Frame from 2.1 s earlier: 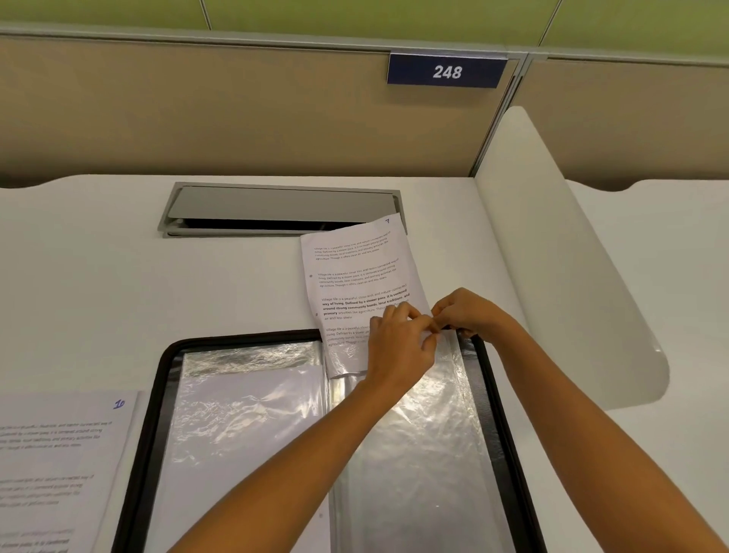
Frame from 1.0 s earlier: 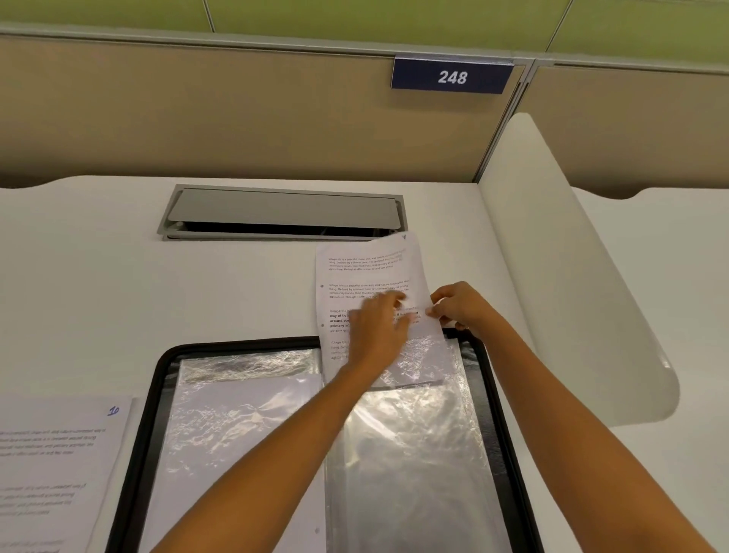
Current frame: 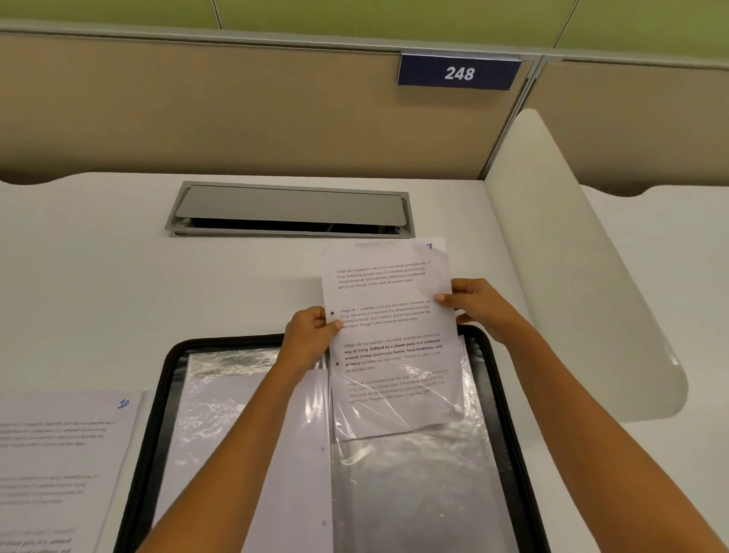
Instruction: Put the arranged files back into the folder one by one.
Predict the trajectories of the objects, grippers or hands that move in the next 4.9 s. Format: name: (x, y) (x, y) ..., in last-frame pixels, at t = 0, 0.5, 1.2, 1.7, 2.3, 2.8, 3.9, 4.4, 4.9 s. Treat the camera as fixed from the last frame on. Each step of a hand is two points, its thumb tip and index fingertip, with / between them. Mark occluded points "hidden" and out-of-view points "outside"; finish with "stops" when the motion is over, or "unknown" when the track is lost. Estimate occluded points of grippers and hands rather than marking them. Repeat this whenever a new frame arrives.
printed sheet numbered 7: (391, 335) (384, 314) (385, 318) (387, 323) (393, 340) (399, 379) (407, 438) (408, 454) (411, 475)
left hand: (340, 321)/(340, 319) (388, 328)/(370, 295) (454, 359)/(415, 318) (421, 340)/(417, 336) (341, 292)/(336, 292) (347, 309)/(325, 283) (381, 332)/(380, 328) (386, 349)/(381, 340) (379, 347)/(379, 356)
right hand: (436, 296)/(431, 290) (435, 317)/(433, 317) (437, 328)/(432, 322) (428, 308)/(434, 314) (434, 314)/(429, 308) (435, 327)/(441, 331) (447, 298)/(435, 292) (423, 315)/(416, 310) (419, 323)/(409, 326)

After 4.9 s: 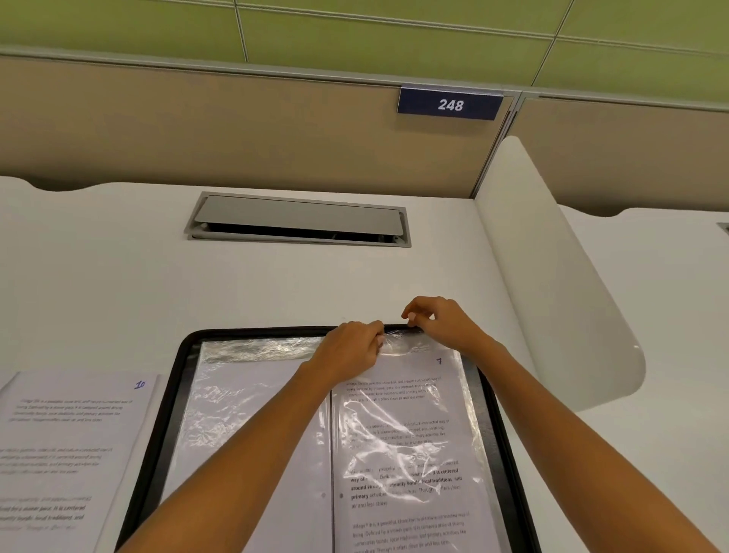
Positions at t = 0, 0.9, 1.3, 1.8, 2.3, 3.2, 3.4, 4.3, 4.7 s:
printed sheet numbered 7: (406, 456) (406, 459) (406, 464) (399, 471) (297, 472) (287, 472) (290, 467) (354, 426) (354, 426)
clear plastic sleeve: (408, 447) (409, 447) (411, 452) (403, 462) (303, 463) (291, 457) (290, 454) (348, 417) (348, 417)
left hand: (377, 337)/(377, 346) (357, 342)/(348, 317) (367, 356)/(362, 329) (363, 322)/(360, 325) (243, 337)/(249, 340) (198, 350)/(192, 341) (166, 345)/(171, 334) outside outside
right hand: (414, 316)/(405, 319) (421, 340)/(434, 316) (441, 348)/(446, 330) (384, 335)/(392, 309) (251, 328)/(265, 313) (219, 417)/(237, 384) (203, 417)/(220, 384) outside outside

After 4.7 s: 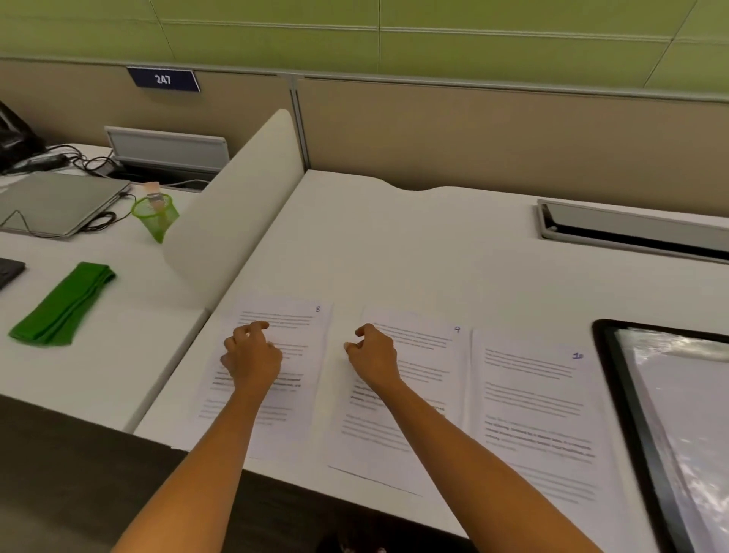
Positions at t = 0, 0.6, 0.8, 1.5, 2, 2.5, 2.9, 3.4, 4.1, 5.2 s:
printed sheet numbered 8: (262, 376) (277, 372) (294, 359) (525, 363) outside outside outside outside outside outside
left hand: (268, 344)/(263, 326) (280, 349)/(234, 331) (291, 329)/(246, 324) (474, 307)/(459, 308) (705, 371)/(696, 374) outside outside outside outside outside
right hand: (347, 343)/(359, 333) (318, 343)/(325, 342) (333, 333)/(334, 325) (571, 344)/(570, 342) outside outside outside outside outside outside

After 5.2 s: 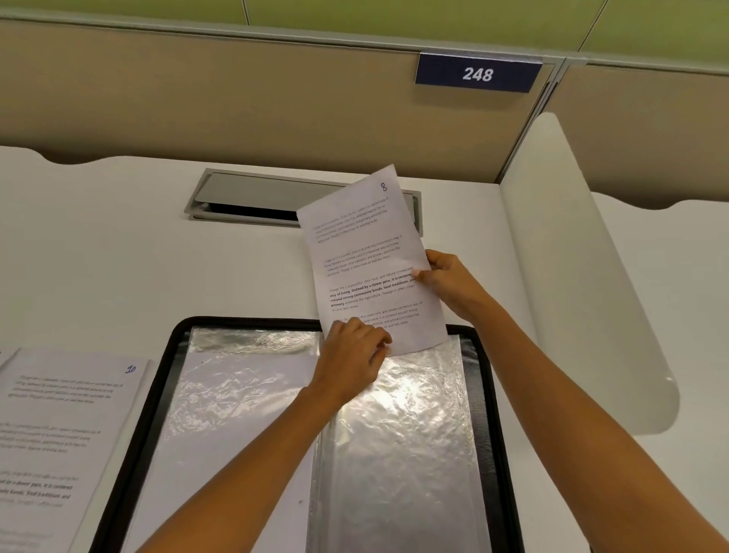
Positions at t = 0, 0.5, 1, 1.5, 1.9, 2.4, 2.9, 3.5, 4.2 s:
printed sheet numbered 8: (370, 268) (374, 280) (378, 294) (390, 293) (387, 296) (387, 314) (384, 304) (395, 351) (390, 358)
left hand: (387, 348)/(386, 342) (438, 349)/(433, 346) (439, 324)/(439, 324) (366, 279)/(351, 266) (342, 283)/(338, 280) (344, 307)/(334, 298) (431, 336)/(424, 327) (441, 329)/(437, 325) (409, 323)/(411, 322)
right hand: (412, 273)/(406, 262) (427, 308)/(431, 304) (440, 325)/(439, 325) (446, 330)/(440, 324) (439, 321)/(441, 321) (429, 294)/(425, 284) (425, 273)/(421, 264) (439, 326)/(431, 314) (383, 271)/(378, 267)

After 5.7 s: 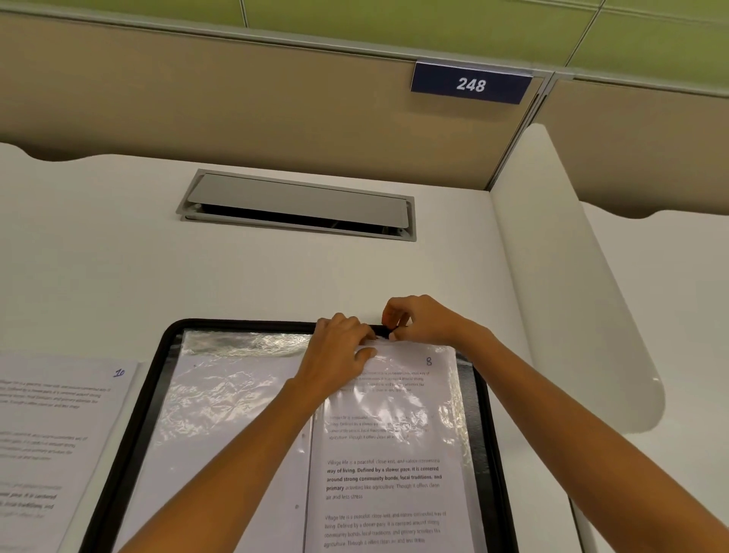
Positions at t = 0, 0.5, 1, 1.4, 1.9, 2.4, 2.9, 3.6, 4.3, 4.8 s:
printed sheet numbered 8: (390, 445) (393, 463) (391, 475) (356, 514) (212, 489) (227, 486) (226, 464) stops
printed sheet numbered 9: hidden hidden outside outside outside outside outside outside (114, 321) (315, 317)
clear plastic sleeve: (392, 442) (394, 451) (391, 462) (355, 502) (216, 477) (230, 471) (229, 450) stops
left hand: (377, 346)/(373, 335) (370, 335)/(375, 336) (363, 335)/(363, 326) (273, 338)/(275, 331) (152, 356)/(170, 381) (120, 393)/(130, 381) outside outside outside (235, 285)/(238, 279)
right hand: (392, 337)/(386, 327) (399, 316)/(412, 325) (419, 341)/(429, 342) (307, 318)/(309, 311) (208, 321)/(203, 317) (202, 337)/(206, 334) (44, 342)/(59, 336) outside/(8, 350) (118, 320)/(127, 309) (340, 333)/(336, 311)

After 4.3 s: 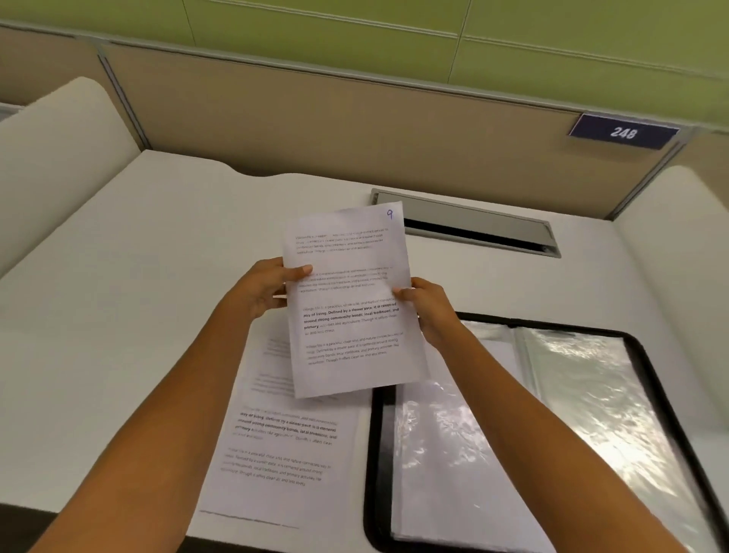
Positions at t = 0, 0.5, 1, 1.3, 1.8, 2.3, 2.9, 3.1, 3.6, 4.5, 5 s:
printed sheet numbered 9: (351, 300) (512, 310) (627, 281) (614, 270) (601, 255) (569, 254) (529, 291) (532, 292) (526, 302) (541, 308) (535, 310)
left hand: (315, 269)/(310, 265) (485, 274)/(478, 270) (560, 350)/(550, 327) (558, 340)/(554, 334) (563, 339)/(562, 337) (565, 346)/(565, 341) (584, 350)/(575, 344) (612, 352)/(593, 347) (626, 335)/(623, 332) (623, 330)/(619, 328) (523, 285)/(492, 278)
right hand: (396, 293)/(394, 286) (568, 318)/(559, 301) (690, 295)/(683, 283) (677, 285)/(669, 274) (666, 267)/(659, 257) (638, 256)/(629, 247) (597, 305)/(582, 298) (609, 318)/(601, 320) (613, 330)/(620, 323) (630, 343)/(626, 339) (626, 346)/(616, 341)

